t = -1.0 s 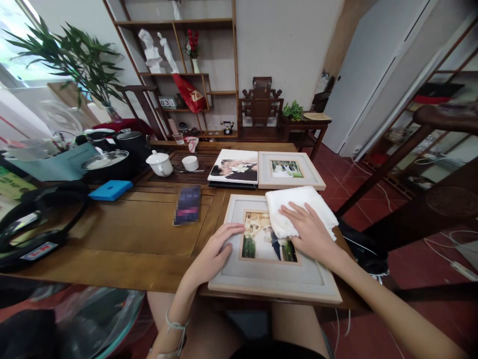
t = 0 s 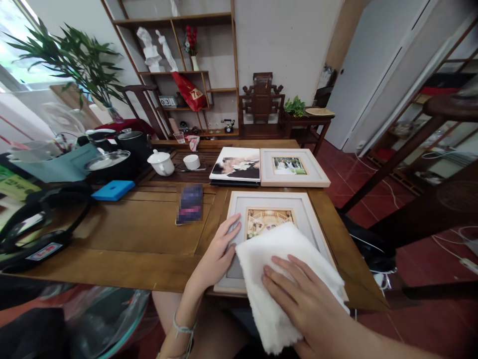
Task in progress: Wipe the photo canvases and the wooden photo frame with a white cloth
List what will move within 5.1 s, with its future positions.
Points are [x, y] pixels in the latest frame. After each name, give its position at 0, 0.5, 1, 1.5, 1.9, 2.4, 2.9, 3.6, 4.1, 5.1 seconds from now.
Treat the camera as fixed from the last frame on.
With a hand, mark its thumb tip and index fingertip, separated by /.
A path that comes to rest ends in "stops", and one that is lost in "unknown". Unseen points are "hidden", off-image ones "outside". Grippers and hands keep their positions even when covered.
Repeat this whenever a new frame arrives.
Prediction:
white cloth: [288, 280] [281, 230] [273, 269] [303, 226] [258, 201] [316, 203] [307, 227] [310, 267] [303, 208] [334, 282]
left hand: [235, 242]/[248, 224] [237, 238]/[244, 219] [235, 235]/[244, 221] [243, 245]/[250, 226] [243, 245]/[249, 227] [243, 242]/[250, 224] [245, 240]/[250, 225] [242, 244]/[250, 224] stops
right hand: [293, 327]/[259, 280] [265, 262]/[256, 245] [266, 314]/[245, 274] [308, 253]/[279, 233] [257, 222]/[239, 206] [317, 221]/[296, 202] [309, 253]/[283, 232] [317, 308]/[280, 276] [296, 235]/[277, 209] [321, 313]/[290, 268]

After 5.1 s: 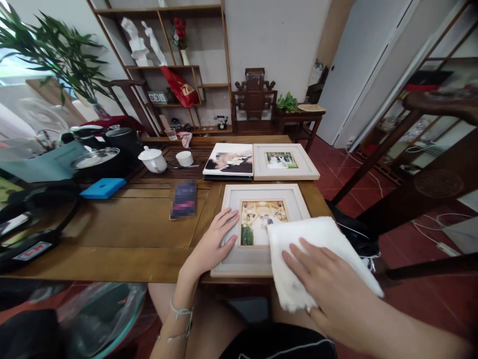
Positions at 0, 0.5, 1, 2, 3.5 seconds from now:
white cloth: [320, 262] [297, 196] [292, 218] [294, 194] [332, 243]
right hand: [309, 291]/[280, 253] [286, 217]/[276, 198] [287, 243]/[269, 219] [281, 212]/[273, 189] [321, 279]/[300, 265]

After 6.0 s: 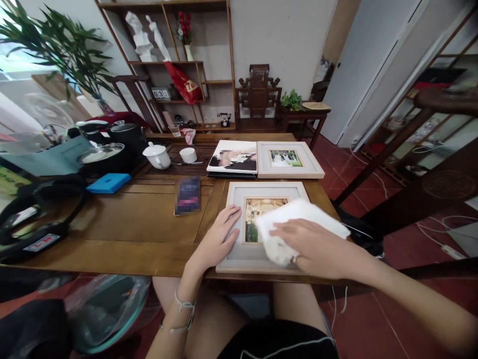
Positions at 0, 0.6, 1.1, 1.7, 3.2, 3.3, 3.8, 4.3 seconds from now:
white cloth: [297, 229] [252, 188] [309, 190] [312, 237] [300, 203] [294, 223] [287, 197] [280, 254]
right hand: [298, 244]/[273, 232] [248, 204]/[233, 193] [306, 209]/[288, 194] [304, 260]/[281, 237] [286, 226]/[275, 211] [282, 256]/[267, 236] [276, 217]/[268, 192] [263, 296]/[250, 256]

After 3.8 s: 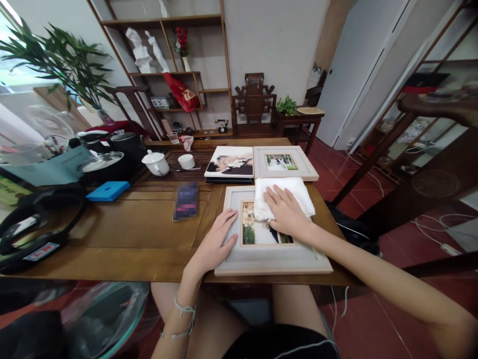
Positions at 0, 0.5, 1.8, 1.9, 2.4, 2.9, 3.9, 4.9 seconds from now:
white cloth: [283, 199] [276, 255] [268, 249] [271, 243] [266, 202] [275, 196] [307, 208] [300, 199]
right hand: [272, 219]/[264, 196] [260, 297]/[247, 258] [272, 281]/[244, 266] [279, 270]/[249, 257] [255, 213]/[244, 202] [278, 216]/[256, 201] [295, 217]/[285, 203] [286, 218]/[272, 201]

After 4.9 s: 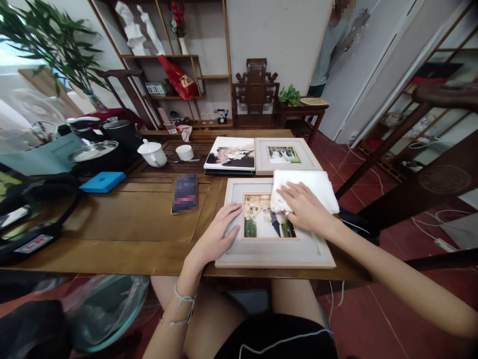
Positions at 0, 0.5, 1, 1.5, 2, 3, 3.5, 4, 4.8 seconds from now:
white cloth: [303, 193] [307, 191] [309, 247] [301, 190] [290, 224] [294, 248] [273, 245] [296, 234] [281, 196]
right hand: [289, 213]/[275, 195] [298, 207]/[282, 191] [301, 273]/[269, 245] [284, 210]/[272, 189] [285, 249]/[263, 219] [318, 278]/[277, 246] [289, 274]/[245, 258] [313, 248]/[279, 235] [281, 213]/[263, 207]

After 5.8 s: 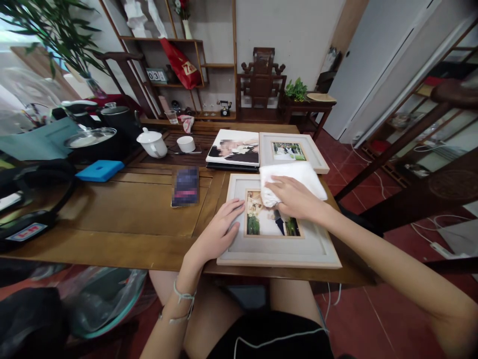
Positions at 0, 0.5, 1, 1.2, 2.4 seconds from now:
white cloth: [291, 184] [313, 190] [294, 210] [294, 186] [311, 237]
right hand: [284, 201]/[266, 187] [298, 210]/[285, 190] [289, 234]/[272, 207] [285, 208]/[278, 185] [310, 269]/[284, 244]

